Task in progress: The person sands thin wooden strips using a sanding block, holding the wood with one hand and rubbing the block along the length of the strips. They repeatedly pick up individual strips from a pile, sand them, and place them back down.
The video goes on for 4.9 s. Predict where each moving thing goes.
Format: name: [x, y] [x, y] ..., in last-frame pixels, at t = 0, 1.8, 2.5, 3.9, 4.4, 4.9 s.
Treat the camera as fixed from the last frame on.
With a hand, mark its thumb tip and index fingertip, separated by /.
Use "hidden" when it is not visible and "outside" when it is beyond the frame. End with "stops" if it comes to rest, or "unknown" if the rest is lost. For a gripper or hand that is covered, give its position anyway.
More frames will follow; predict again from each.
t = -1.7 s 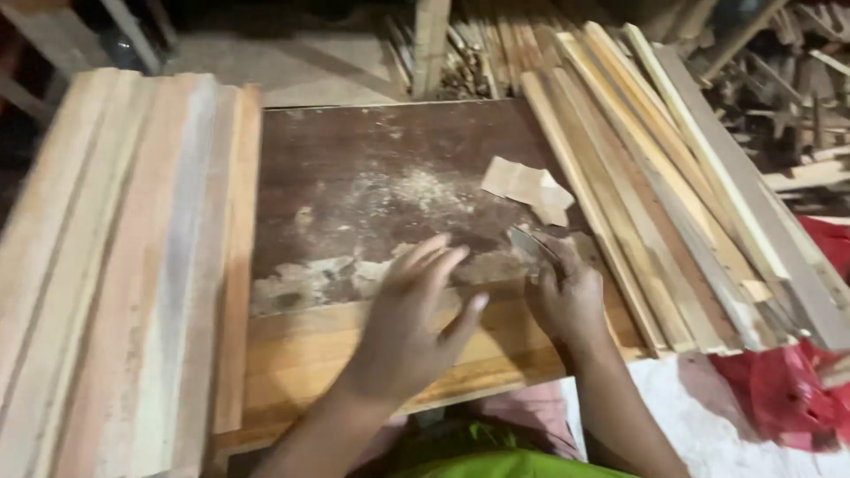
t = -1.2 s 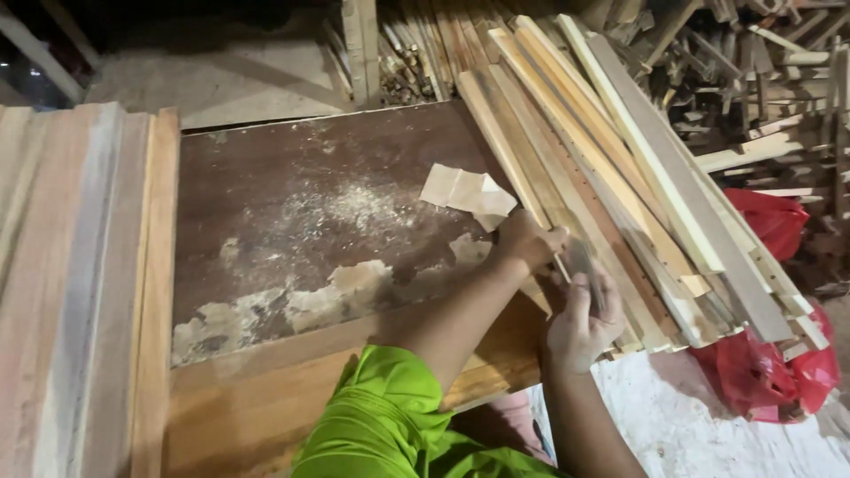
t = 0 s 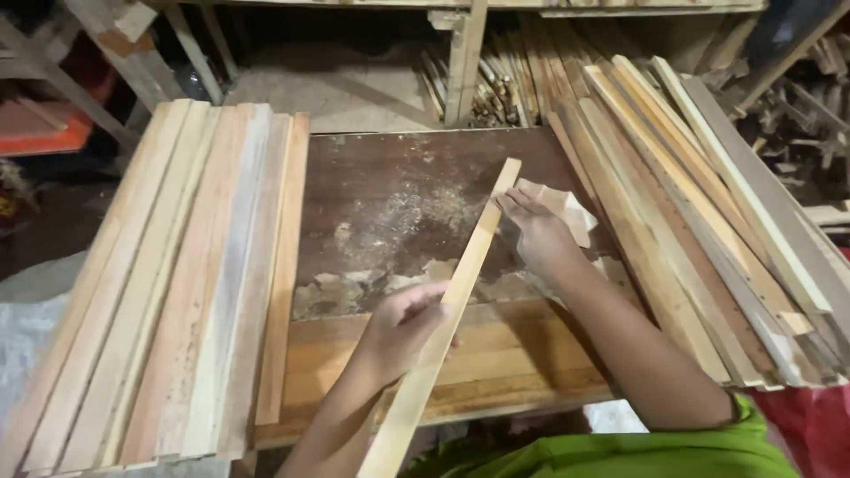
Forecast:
small sanding block: [509, 202] [405, 263] [471, 181] [445, 229] [495, 182] [497, 186]
pale wooden strip with drilled edge: [449, 312] [388, 296] [387, 294] [402, 301] [418, 305] [406, 300]
left hand: [442, 305]/[456, 282] [370, 329]/[367, 311] [369, 322]/[367, 304] [396, 339]/[387, 323] [389, 356]/[406, 348] [376, 352]/[380, 348]
right hand: [532, 231]/[498, 195] [426, 280]/[391, 262] [504, 221]/[451, 182] [456, 231]/[437, 218] [511, 211]/[483, 186] [516, 213]/[485, 185]

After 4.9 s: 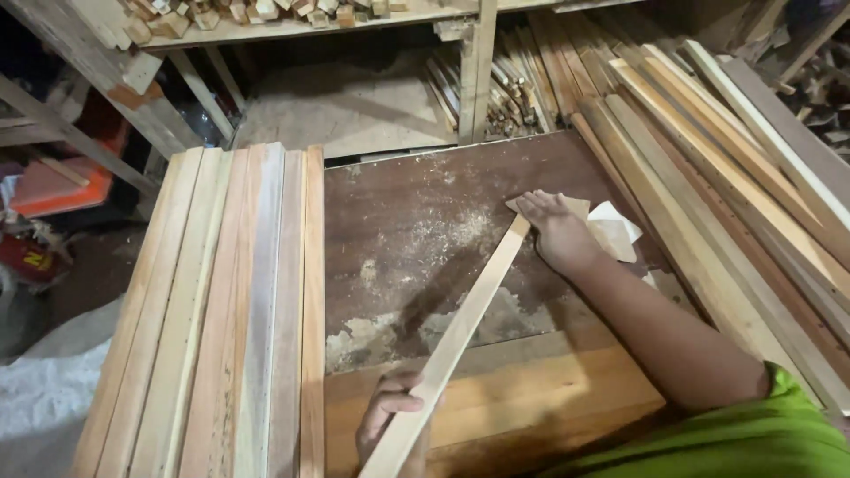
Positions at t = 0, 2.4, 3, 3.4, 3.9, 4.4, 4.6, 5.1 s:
small sanding block: [525, 206] [530, 225] [537, 211] [476, 283] [534, 241] [531, 228] [540, 244] [566, 369]
pale wooden strip with drilled edge: [445, 358] [446, 398] [451, 387] [449, 385] [454, 398] [437, 401] [415, 410] [259, 373]
left hand: [418, 417]/[422, 411] [442, 424]/[443, 416] [444, 425]/[446, 420] [445, 436]/[441, 415] [468, 444]/[443, 415] [448, 423]/[433, 413] [427, 421]/[415, 402] [457, 384]/[455, 372]
right hand: [548, 232]/[511, 206] [547, 251]/[522, 225] [570, 243]/[528, 206] [498, 290]/[510, 288] [548, 267]/[525, 253] [563, 255]/[526, 221] [562, 254]/[529, 238] [557, 373]/[542, 358]

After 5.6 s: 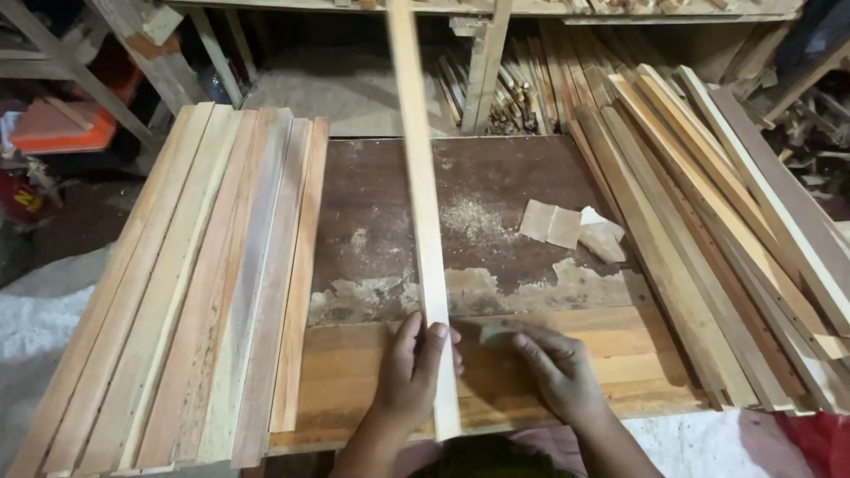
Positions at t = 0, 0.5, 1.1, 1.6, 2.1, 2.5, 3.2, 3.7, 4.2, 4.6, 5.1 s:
small sanding block: [502, 336] [543, 235] [516, 221] [497, 210] [443, 258] [406, 314] [445, 262] [497, 207] [479, 217] [406, 293] [435, 276]
pale wooden strip with drilled edge: [425, 219] [453, 336] [408, 326] [411, 322] [392, 332] [386, 333] [378, 344] [382, 335] [388, 328] [402, 323] [408, 325]
left hand: [441, 330]/[452, 341] [421, 390]/[433, 362] [401, 359]/[394, 315] [390, 346]/[388, 323] [376, 340]/[380, 328] [376, 340]/[379, 330] [353, 354]/[367, 342] [345, 356]/[367, 338] [351, 353]/[369, 340] [390, 354]/[382, 339] [385, 361]/[382, 353]
right hand: [516, 341]/[498, 331] [567, 268]/[538, 233] [536, 244]/[508, 212] [504, 216]/[475, 210] [465, 271]/[435, 259] [456, 343]/[399, 316] [477, 289]/[445, 254] [520, 234]/[490, 202] [512, 252]/[458, 221] [441, 309]/[406, 304] [477, 281]/[435, 270]

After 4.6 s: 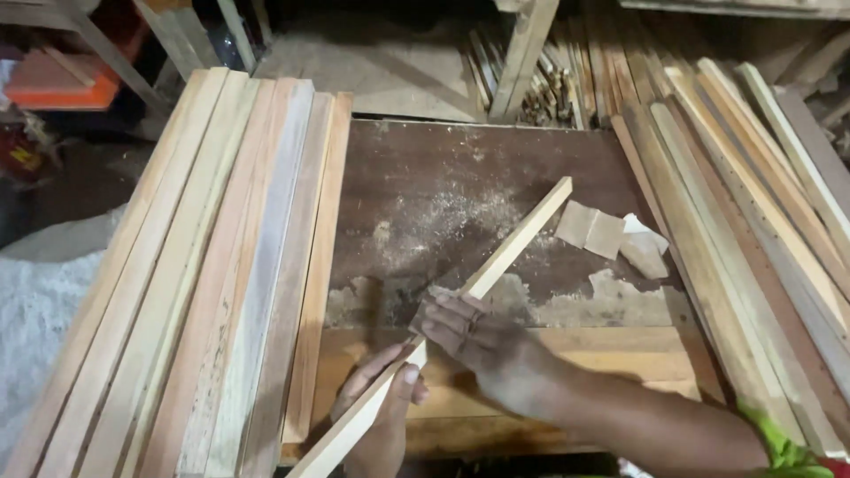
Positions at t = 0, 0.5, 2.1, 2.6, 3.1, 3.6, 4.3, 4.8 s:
small sanding block: [437, 309] [464, 285] [556, 205] [559, 200] [545, 213] [507, 239] [573, 204] [473, 291]
pale wooden strip with drilled edge: [425, 335] [434, 340] [418, 349] [425, 347] [441, 345] [441, 340] [439, 345] [434, 352]
left hand: [412, 369]/[402, 349] [409, 381]/[406, 369] [394, 371]/[396, 351] [417, 371]/[409, 350] [426, 391]/[418, 372] [424, 389]/[418, 370] [424, 392]/[418, 385] [415, 385]/[413, 365]
right hand: [475, 330]/[437, 322] [509, 294]/[464, 278] [570, 248]/[539, 201] [576, 232]/[544, 198] [577, 248]/[523, 215] [524, 253]/[495, 262] [592, 230]/[554, 196] [505, 287]/[478, 310]

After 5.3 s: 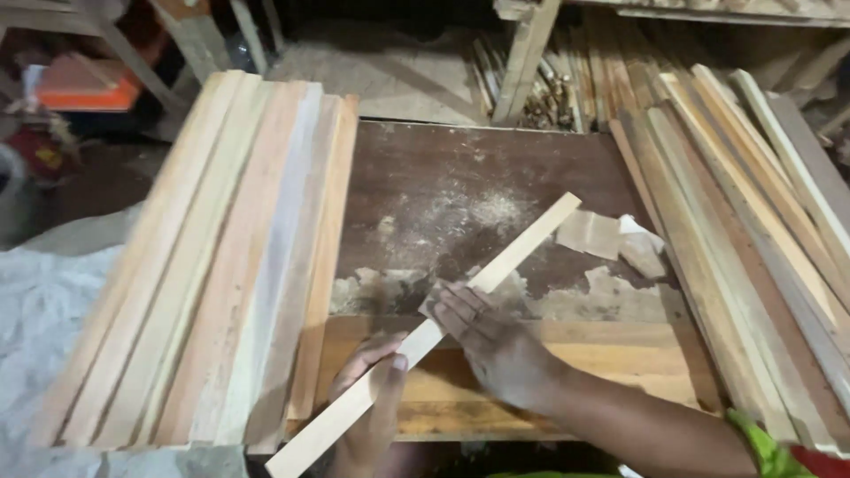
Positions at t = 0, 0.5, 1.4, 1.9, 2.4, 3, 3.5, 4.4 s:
small sanding block: [440, 303] [454, 155] [217, 153] [231, 131] [499, 168] [580, 271] [645, 352] [542, 220]
pale wooden strip with drilled edge: [426, 336] [350, 309] [186, 245] [180, 238] [188, 242] stops
tan wooden strip with drilled edge: [699, 263] [699, 263] [699, 263] [699, 263] [699, 263] [699, 263] [700, 263] [441, 358]
left hand: [401, 360]/[403, 344] [299, 380]/[297, 361] [152, 403]/[30, 414] [84, 466]/outside [405, 433]/[371, 350] [725, 298]/[692, 283] [721, 250]/[667, 223] [420, 355]/[449, 330]
right hand: [488, 333]/[447, 303] [466, 171]/[449, 145] [228, 153]/[216, 151] [239, 142]/[246, 136] [498, 179]/[497, 178] [646, 341]/[650, 349] [629, 349]/[632, 346] [564, 242]/[533, 214]

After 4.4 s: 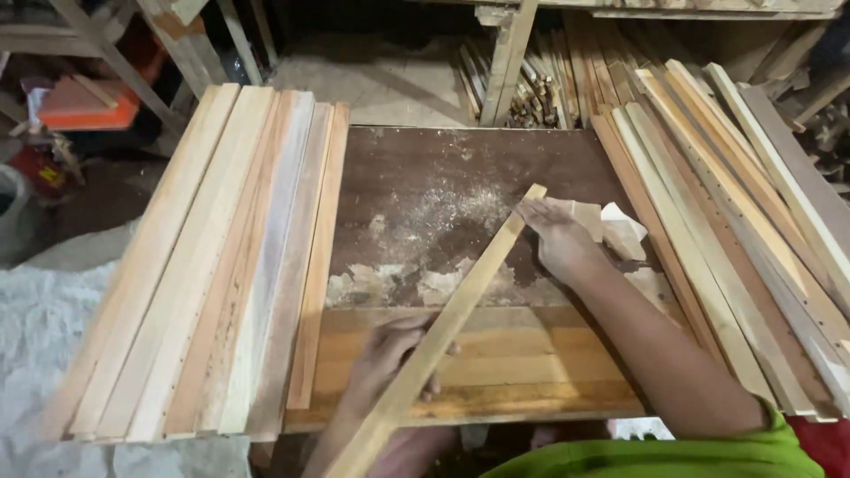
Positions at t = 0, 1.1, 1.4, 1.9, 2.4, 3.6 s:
small sanding block: [530, 210] [457, 266] [535, 195] [489, 213] [451, 252] [498, 207]
tan wooden strip with drilled edge: [436, 339] [424, 324] [421, 315] [414, 307] [406, 317] [430, 312]
left hand: [416, 337]/[443, 314] [410, 337]/[412, 317] [411, 326]/[415, 308] [406, 316]/[408, 299] [405, 323]/[405, 302] [429, 345]/[414, 322]
right hand: [551, 230]/[521, 205] [471, 283]/[447, 265] [546, 223]/[519, 203] [512, 235]/[476, 224] [462, 255]/[452, 250] [535, 231]/[478, 214]

